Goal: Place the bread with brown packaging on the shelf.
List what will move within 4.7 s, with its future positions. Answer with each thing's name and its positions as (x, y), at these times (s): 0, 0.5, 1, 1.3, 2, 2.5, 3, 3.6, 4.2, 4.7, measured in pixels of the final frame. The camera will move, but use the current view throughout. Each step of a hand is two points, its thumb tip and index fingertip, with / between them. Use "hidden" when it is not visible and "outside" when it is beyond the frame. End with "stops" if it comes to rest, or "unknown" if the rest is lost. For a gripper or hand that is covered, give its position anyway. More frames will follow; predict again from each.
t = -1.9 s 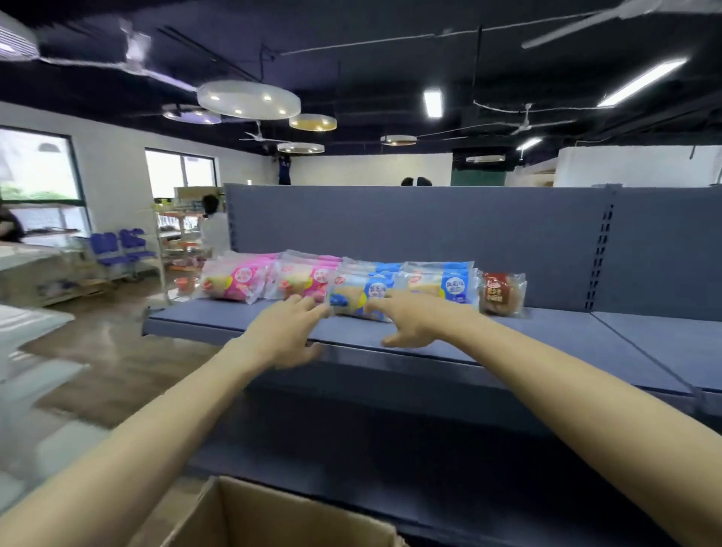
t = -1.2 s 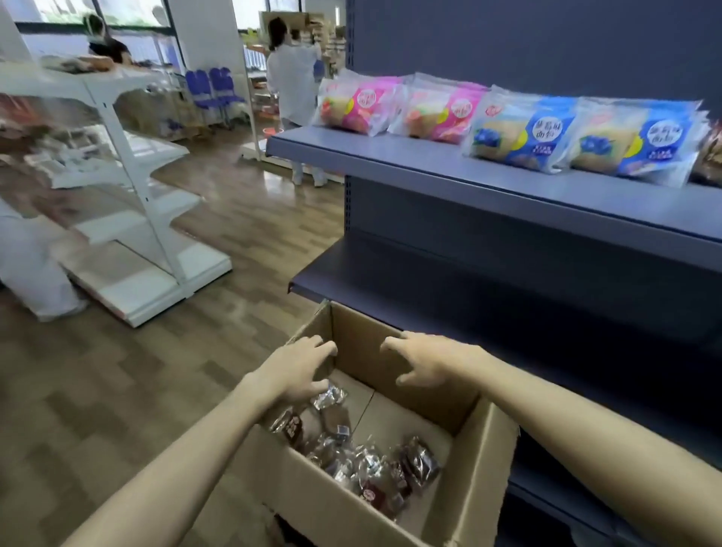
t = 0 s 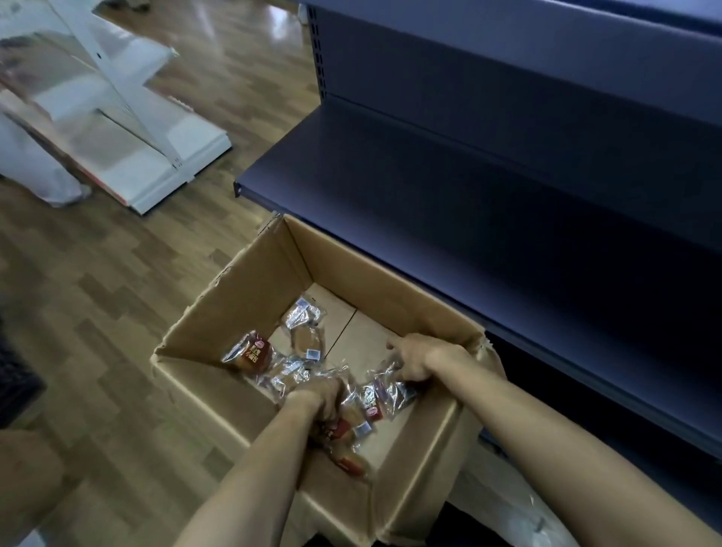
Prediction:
small bread in brown-labelled clear wrapper: (354, 415) (360, 418) (350, 412) (354, 416) (372, 425) (383, 433) (384, 435) (337, 379) (299, 275) (146, 90)
left hand: (327, 421)/(336, 400) (333, 410)/(350, 401) (334, 388)/(346, 394) (336, 391)/(343, 377) (360, 439)/(382, 393) (365, 441)/(389, 410) (391, 414)/(397, 407) (315, 379)/(339, 342) (280, 305)/(278, 252) (155, 148)/(114, 20)
right hand: (393, 381)/(388, 346) (393, 381)/(393, 354) (392, 380)/(393, 356) (392, 382)/(394, 358) (392, 371)/(391, 349) (394, 368)/(393, 351) (392, 371)/(397, 362) (389, 371)/(396, 354) (304, 319)/(308, 222) (188, 140)/(153, 15)

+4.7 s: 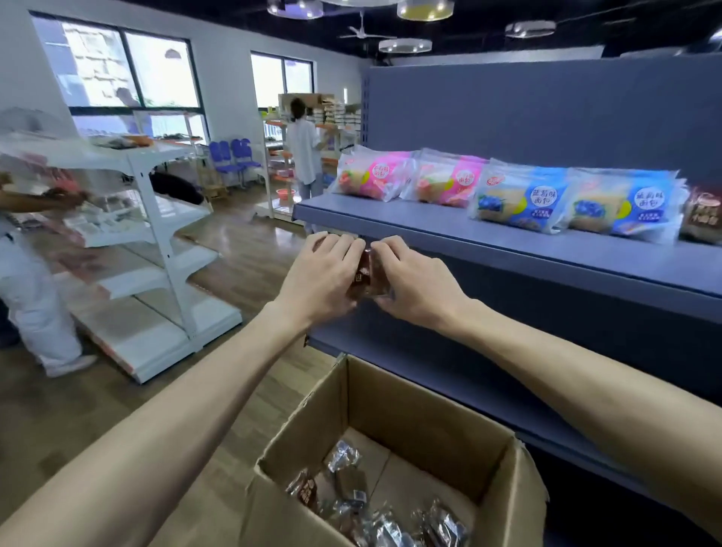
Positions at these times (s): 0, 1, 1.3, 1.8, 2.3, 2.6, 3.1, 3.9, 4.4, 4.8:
small bread in brown-labelled clear wrapper: (367, 274) (644, 199) outside outside (721, 220) (721, 219) outside outside (715, 218) (704, 220)
left hand: (355, 297)/(356, 252) (559, 248)/(575, 177) (665, 237)/(682, 169) (717, 233)/(685, 197) (715, 232)/(679, 202) (714, 233)/(676, 204) (704, 234)/(667, 209) (713, 235)/(668, 209) stops
right hand: (377, 293)/(376, 251) (688, 231)/(697, 186) outside outside outside outside outside outside outside/(718, 219) (715, 229)/(707, 216)

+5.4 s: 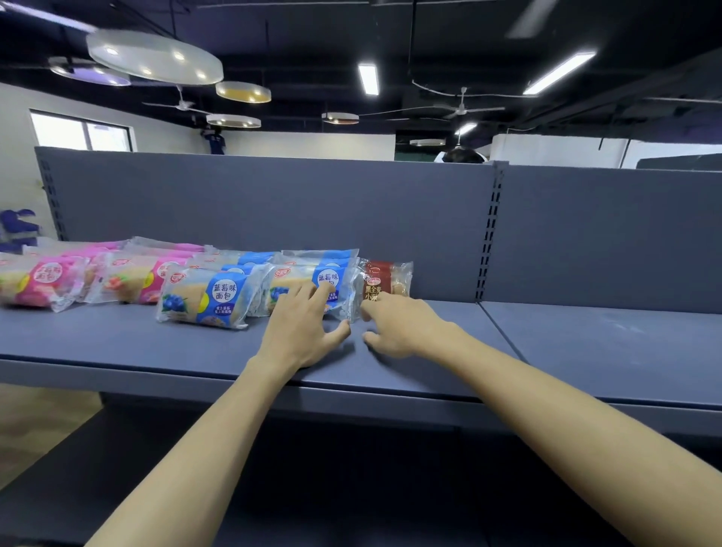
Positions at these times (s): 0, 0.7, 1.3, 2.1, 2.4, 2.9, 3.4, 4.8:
left hand: (345, 321)/(331, 300) (138, 356)/(155, 311) outside outside outside outside outside outside
right hand: (365, 328)/(369, 313) (233, 318)/(232, 296) outside outside outside outside outside outside

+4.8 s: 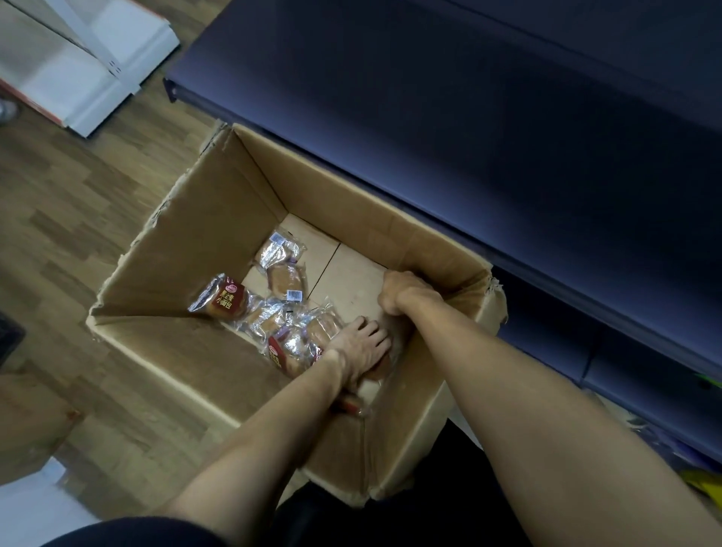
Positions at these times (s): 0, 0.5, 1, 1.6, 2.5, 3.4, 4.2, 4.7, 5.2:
small bread in brown-labelled clear wrapper: (378, 361) (384, 353) (309, 289) (175, 200) hidden hidden hidden hidden hidden
left hand: (355, 383)/(384, 332) (375, 341)/(387, 326) (299, 312)/(301, 255) (202, 244)/(156, 163) unknown
right hand: (393, 293)/(391, 284) (390, 288)/(392, 280) (348, 303)/(344, 253) (214, 244)/(184, 148) unknown

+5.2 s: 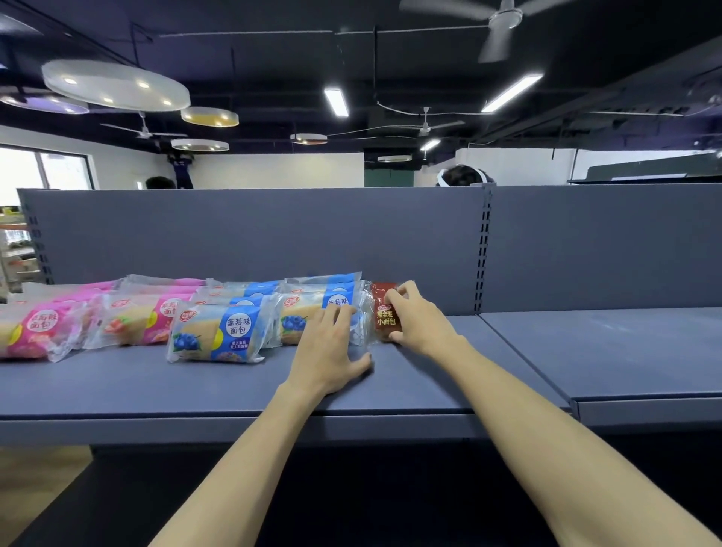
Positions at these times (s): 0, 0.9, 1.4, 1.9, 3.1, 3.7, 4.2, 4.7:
left hand: (371, 352)/(355, 314) (366, 349)/(355, 315) (353, 354)/(350, 321) (127, 391)/(141, 345) outside unknown
right hand: (394, 334)/(394, 305) (386, 336)/(386, 322) (394, 350)/(392, 338) (222, 368)/(217, 343) outside outside outside outside

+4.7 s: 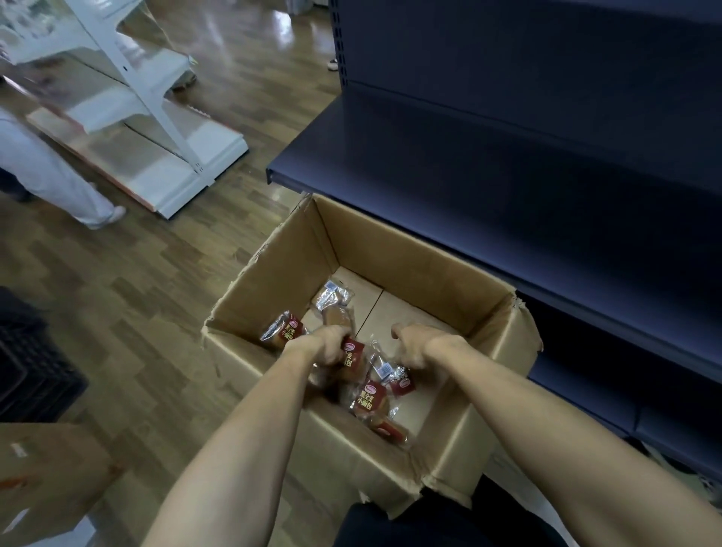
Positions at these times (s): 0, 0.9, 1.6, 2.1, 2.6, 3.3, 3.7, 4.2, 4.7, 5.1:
small bread in brown-labelled clear wrapper: (351, 358) (339, 270) outside hidden outside outside outside outside outside outside
left hand: (343, 351)/(354, 350) (322, 300)/(314, 227) (295, 72)/outside outside outside outside outside outside outside outside
right hand: (395, 359)/(396, 335) (371, 284)/(357, 240) outside unknown

